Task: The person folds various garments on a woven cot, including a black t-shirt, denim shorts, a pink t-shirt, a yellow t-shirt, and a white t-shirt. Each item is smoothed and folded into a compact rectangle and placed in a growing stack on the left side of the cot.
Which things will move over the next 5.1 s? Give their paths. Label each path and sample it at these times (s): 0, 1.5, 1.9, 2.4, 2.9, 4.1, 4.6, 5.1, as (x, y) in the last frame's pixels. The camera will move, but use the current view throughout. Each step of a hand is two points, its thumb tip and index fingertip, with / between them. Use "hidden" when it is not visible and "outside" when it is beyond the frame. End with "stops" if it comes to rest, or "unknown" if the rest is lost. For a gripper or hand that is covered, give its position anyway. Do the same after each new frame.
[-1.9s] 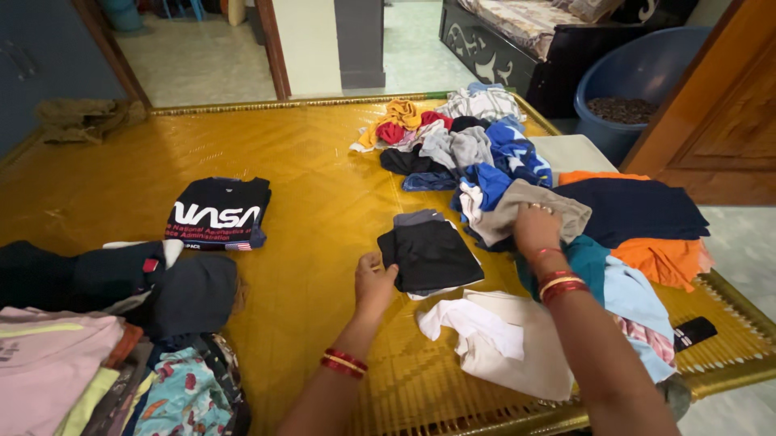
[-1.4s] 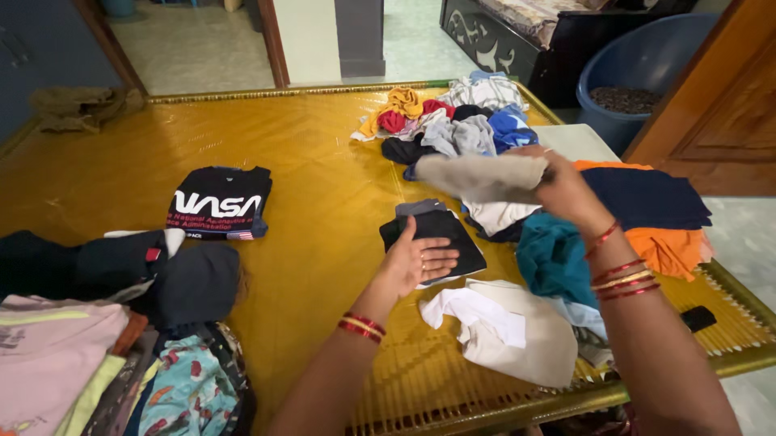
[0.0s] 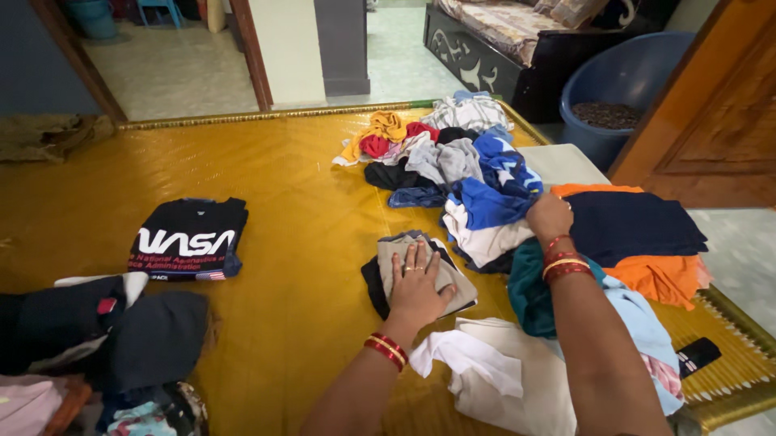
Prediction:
beige folded shorts: (424, 274) outside stops
plain royal blue garment: (492, 203) (289, 370) (281, 389) (275, 416) (283, 364) (282, 354) (330, 370) (321, 383)
left hand: (454, 289)/(435, 252) (247, 334)/(252, 326) (286, 289)/(276, 271) (300, 283)/(288, 291) (234, 275)/(231, 278) (218, 238)/(222, 234) (151, 308)/(150, 344) (272, 382)/(260, 356)
right hand: (534, 203)/(538, 205) (355, 296)/(346, 284) (341, 316)/(326, 282) (261, 380)/(285, 332) (351, 339)/(347, 316) (388, 349)/(385, 335) (436, 277)/(439, 267) (388, 321)/(383, 312)

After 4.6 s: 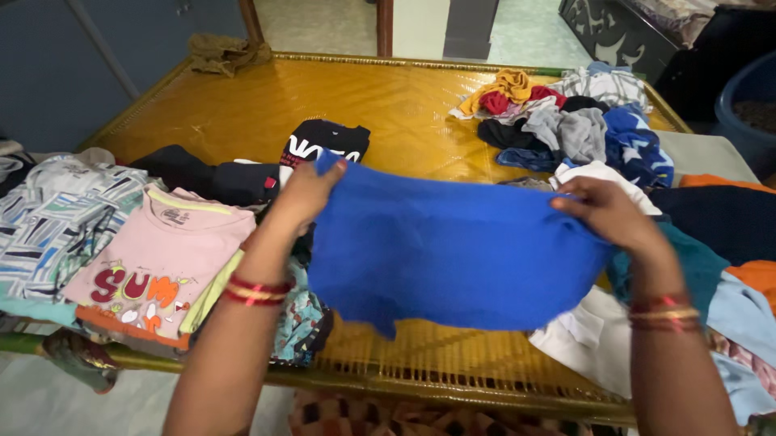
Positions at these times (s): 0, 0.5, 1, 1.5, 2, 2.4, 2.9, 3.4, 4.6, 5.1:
plain royal blue garment: (451, 252) (427, 276) (430, 270) (427, 269) (430, 273) (424, 275) (436, 276) (434, 274) (428, 270) (432, 261)
cream and white garment: (588, 339) (588, 339) (588, 339) (606, 312) (617, 320) stops
left hand: (338, 170)/(330, 197) (387, 265)/(380, 245) (385, 292)/(384, 276) (425, 324)/(423, 295) (384, 357)/(381, 324) (361, 340)/(367, 329) (370, 330)/(372, 325) (369, 215)/(361, 208) (367, 329)/(373, 318) (356, 243)/(361, 240)
right hand: (556, 207)/(559, 201) (490, 246)/(487, 239) (551, 276)/(549, 264) (583, 340)/(595, 308) (536, 343)/(534, 328) (522, 335)/(525, 325) (400, 275)/(388, 263) (384, 220)/(383, 217) (526, 327)/(527, 313) (534, 267)/(524, 257)

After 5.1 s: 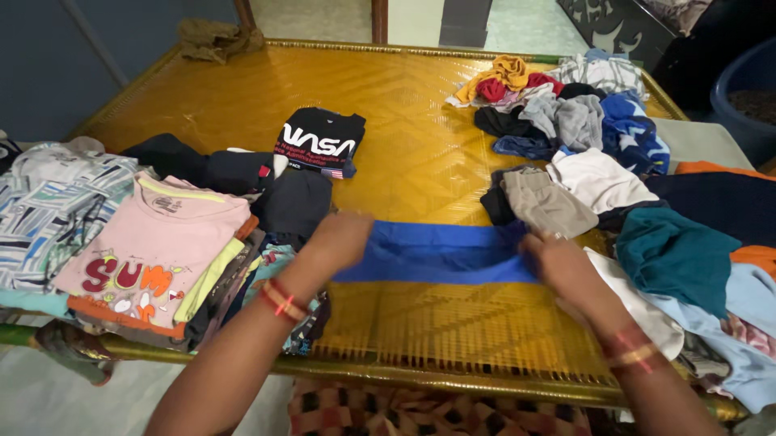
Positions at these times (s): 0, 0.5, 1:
left hand: (357, 236)/(362, 233) (392, 245)/(394, 240) (427, 269)/(400, 228)
right hand: (538, 258)/(528, 248) (486, 245)/(481, 235) (496, 297)/(506, 261)

